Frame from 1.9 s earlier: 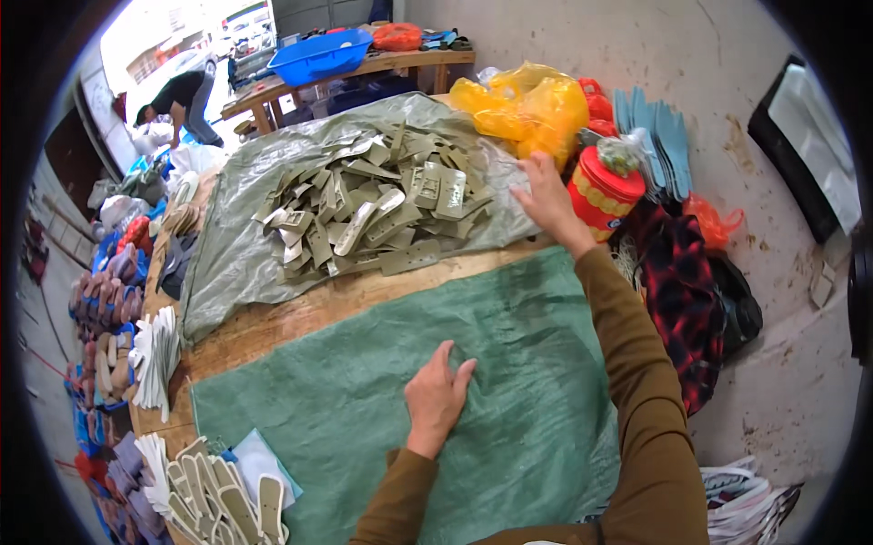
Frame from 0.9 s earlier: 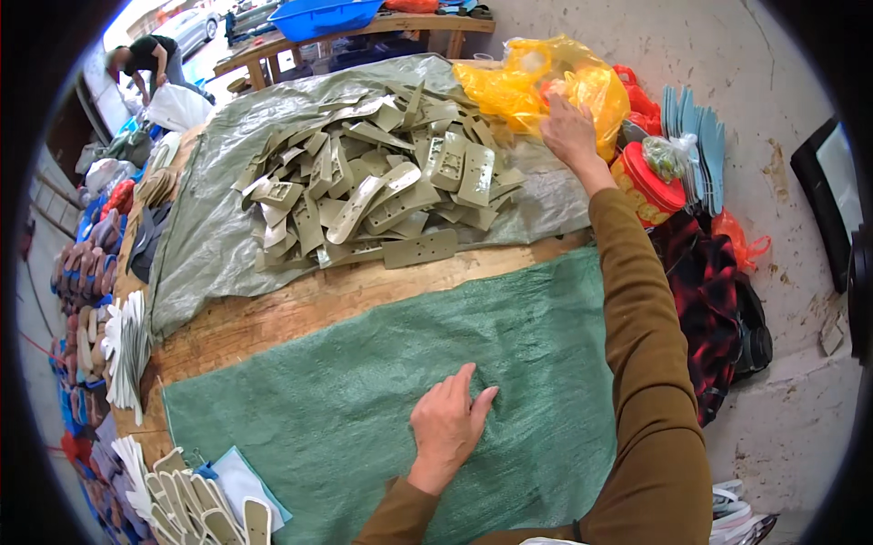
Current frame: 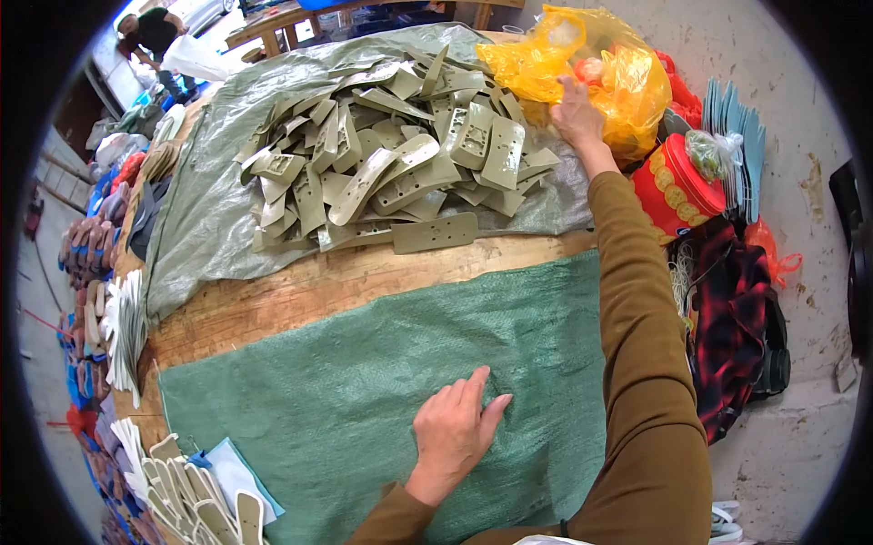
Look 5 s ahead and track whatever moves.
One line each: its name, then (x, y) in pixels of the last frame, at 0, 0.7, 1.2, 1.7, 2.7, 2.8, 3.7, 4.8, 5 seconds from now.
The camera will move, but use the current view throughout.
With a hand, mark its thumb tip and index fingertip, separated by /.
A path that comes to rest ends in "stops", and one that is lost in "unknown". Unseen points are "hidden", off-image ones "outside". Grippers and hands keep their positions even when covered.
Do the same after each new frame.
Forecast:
yellow plastic bag: (587, 82) (596, 67) (684, 74) (614, 479) (589, 493) (576, 493) (592, 468) (544, 517) (532, 526)
red plastic bag: (588, 69) (598, 62) (618, 50) outside outside outside hidden outside outside
left hand: (503, 399)/(486, 372) (505, 394)/(485, 370) (510, 379)/(487, 357) (601, 432)/(511, 287) outside/(606, 522) (610, 540)/(612, 518) (527, 454)/(537, 427) outside outside
right hand: (559, 104)/(559, 93) (623, 59)/(620, 45) unknown

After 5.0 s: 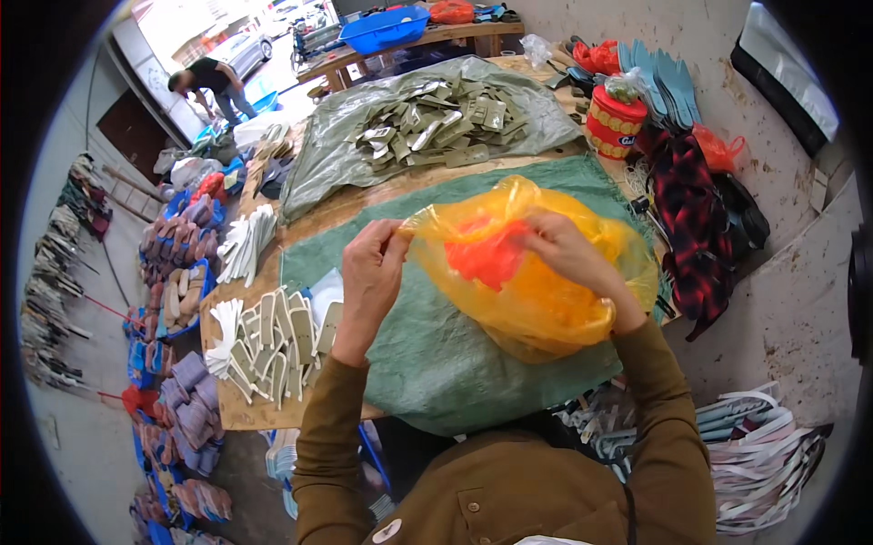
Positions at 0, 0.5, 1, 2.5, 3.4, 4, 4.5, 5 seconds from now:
yellow plastic bag: (532, 272) (550, 284) (552, 277) (501, 264) stops
red plastic bag: (487, 253) (542, 181) (470, 180) (362, 376) (379, 390) (370, 407) (357, 398) (338, 405)
clear whitish plastic bag: hidden (561, 224) (557, 259) (493, 276) stops
olive shoe piece with white trim: hidden hidden hidden hidden (318, 343) (339, 342) (378, 387) (344, 391)
left hand: (409, 233)/(408, 228) (543, 206)/(525, 189) (334, 132)/(370, 134) (358, 431)/(355, 427) (347, 410)/(351, 406) (317, 421)/(337, 423) (292, 418)/(305, 398) (299, 432)/(311, 417)
right hand: (517, 244)/(516, 246) (570, 215)/(568, 182) (570, 264)/(574, 242) (368, 397)/(343, 372) (308, 323)/(285, 327) (358, 335)/(344, 324) (395, 382)/(381, 380) (302, 312)/(269, 312)

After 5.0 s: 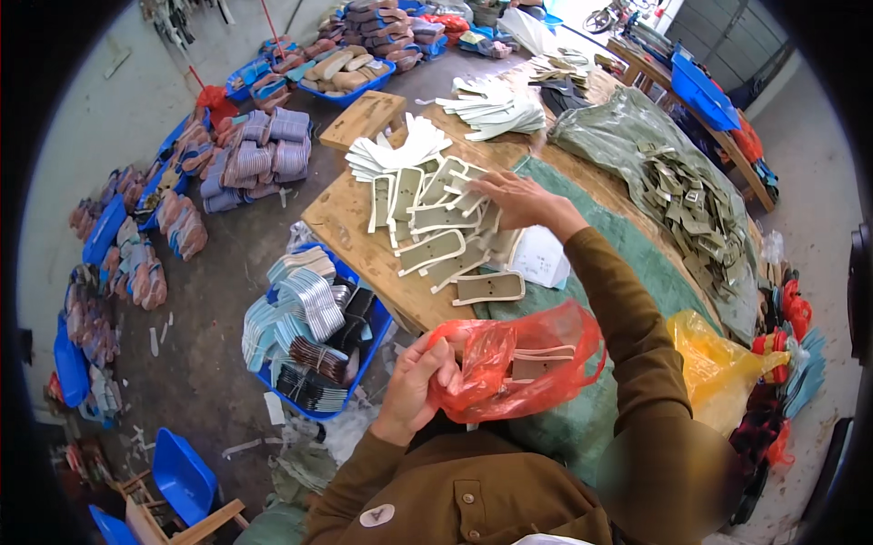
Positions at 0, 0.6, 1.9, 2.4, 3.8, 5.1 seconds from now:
red plastic bag: (516, 362) (506, 350) (507, 364) (414, 418) (406, 420) (406, 419)
bunch of olive shoe pieces with white trim: (472, 193) (537, 251) (492, 365) (410, 425) (390, 417) hidden
bunch of olive shoe pieces with white trim: (457, 263) (457, 263) (457, 263) (457, 263) (466, 274) (394, 418)
left hand: (440, 341)/(464, 338) (413, 318)/(439, 301) (441, 354)/(464, 319) (304, 416)/(368, 381) (281, 405)/(354, 362) (287, 399)/(354, 365)
right hand: (503, 219)/(475, 183) (543, 259)/(537, 235) (515, 378)/(501, 333) (476, 358)/(460, 318) (489, 295)/(478, 262) (425, 354)/(425, 336)

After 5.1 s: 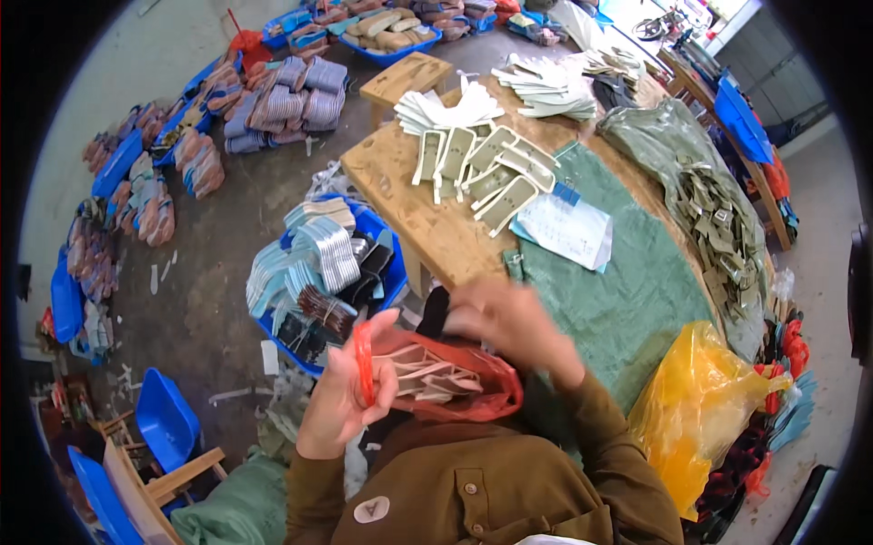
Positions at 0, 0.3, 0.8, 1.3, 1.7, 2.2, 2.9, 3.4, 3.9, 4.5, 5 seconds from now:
red plastic bag: (443, 377) (450, 376) (444, 371) (435, 377) (426, 378) (426, 368) (426, 350) (416, 353) (426, 355) stops
bunch of olive shoe pieces with white trim: (506, 203) (506, 203) (502, 206) (501, 211) (511, 275) (417, 354) (429, 339) (408, 343) hidden hidden hidden
olive shoe piece with white trim: hidden hidden hidden (496, 185) (496, 185) (496, 185) (506, 187) (501, 166) (416, 349) (410, 355) hidden
bunch of olive shoe pieces with white trim: (454, 154) (454, 154) (454, 154) (454, 154) (454, 154) (454, 154) (454, 154) (454, 154) (454, 154) (455, 174) (453, 197)
left hand: (319, 340)/(389, 314) (328, 335)/(389, 307) (320, 327)/(383, 304) (331, 333)/(385, 309) (312, 326)/(378, 304) (333, 324)/(393, 310) (334, 318)/(379, 299) (325, 315)/(378, 298) (335, 326)/(380, 309) (350, 324)/(384, 304) (350, 325)/(383, 307)
right hand: (462, 315)/(464, 296) (524, 178)/(528, 156) (511, 222)/(506, 191) (508, 215)/(523, 206) (502, 254)/(529, 252) (422, 325)/(428, 301) (512, 184)/(495, 174) (507, 190)/(501, 174) (426, 229)/(440, 199) (470, 179)/(470, 165) (441, 164)/(462, 160)

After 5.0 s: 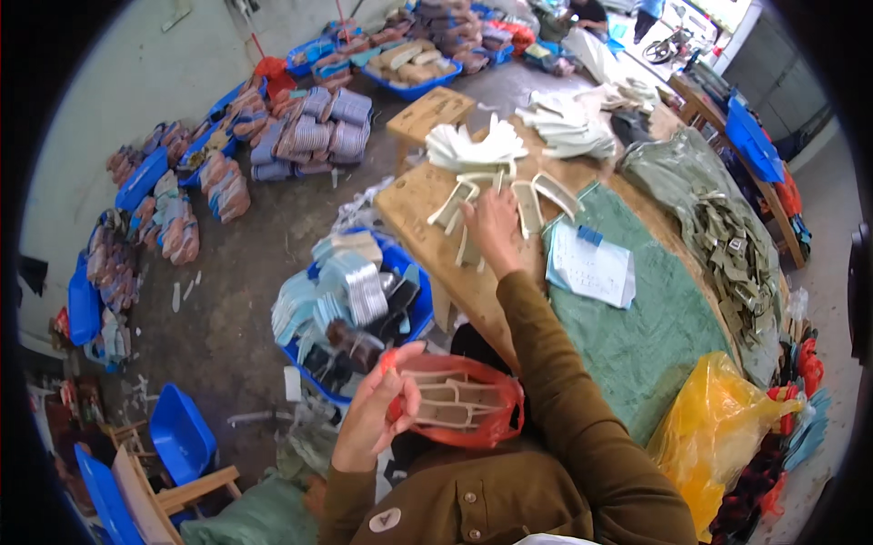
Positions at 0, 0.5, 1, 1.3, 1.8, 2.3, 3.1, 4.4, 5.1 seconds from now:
bunch of olive shoe pieces with white trim: (473, 238) (455, 225) (461, 225) (454, 268) (431, 401) (437, 395) hidden hidden hidden
olive shoe piece with white trim: hidden hidden (475, 238) (475, 238) (475, 238) (472, 184) (467, 193) (447, 389) hidden
olive shoe piece with white trim: (527, 207) (527, 207) (527, 207) (527, 207) (527, 207) (527, 207) hidden (537, 188) (435, 417)
olive shoe piece with white trim: (557, 195) (557, 195) (557, 195) (557, 195) (557, 195) (557, 195) (557, 195) (546, 180) (437, 408)
left hand: (384, 371)/(413, 351) (373, 364)/(405, 348) (376, 362)/(406, 347) (362, 355)/(406, 336) (339, 365)/(399, 347) (362, 367)/(401, 347) (383, 365)/(418, 348) (398, 372)/(427, 352) (375, 380)/(422, 369)
right hand: (461, 206)/(481, 201) (455, 224)/(439, 195) (470, 224)/(457, 200) (500, 212)/(504, 196) (472, 305)/(473, 274) (472, 200)/(477, 187) (470, 197)/(490, 168) (529, 196)/(553, 179) (438, 434)/(443, 391)

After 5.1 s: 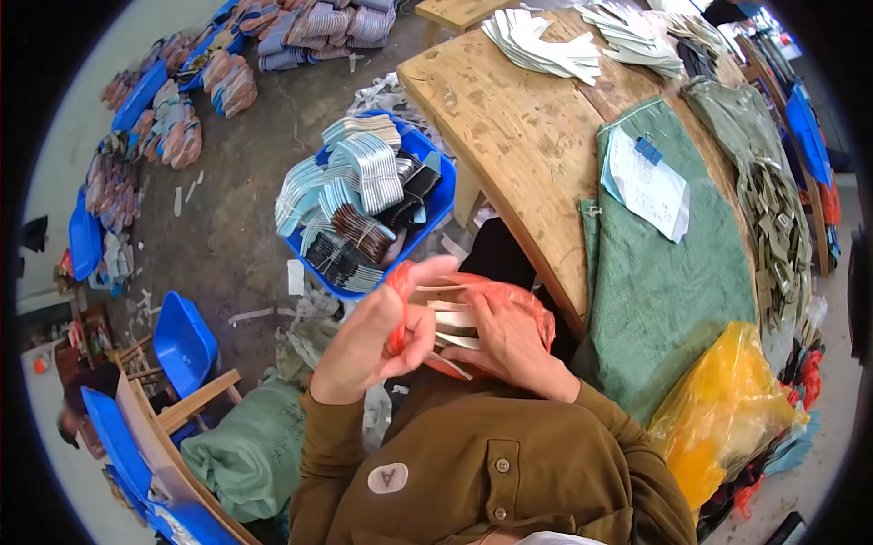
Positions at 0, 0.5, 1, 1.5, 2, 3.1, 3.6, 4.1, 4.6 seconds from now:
red plastic bag: (477, 322) (481, 359) (510, 376) (528, 366) (524, 362) (536, 342) (505, 345) (519, 337) (521, 346)
olive shoe piece with white trim: (453, 327) (465, 366) hidden hidden hidden hidden hidden hidden hidden
olive shoe piece with white trim: (456, 316) (467, 354) hidden hidden hidden hidden hidden hidden hidden
left hand: (389, 279)/(451, 268) (400, 366)/(390, 361) (537, 419)/(552, 407) (562, 371)/(549, 382) (561, 367)/(549, 376) (519, 343)/(511, 343) (528, 351)/(522, 342) (519, 335)/(523, 327) (518, 340)/(515, 334)
right hand: (452, 347)/(466, 297) (540, 414)/(552, 404) (508, 418)/(513, 404) (579, 385)/(577, 360) (566, 381)/(567, 374) (553, 351)/(557, 332) (552, 360)/(548, 361) (529, 360)/(532, 349) (542, 348)/(546, 336)

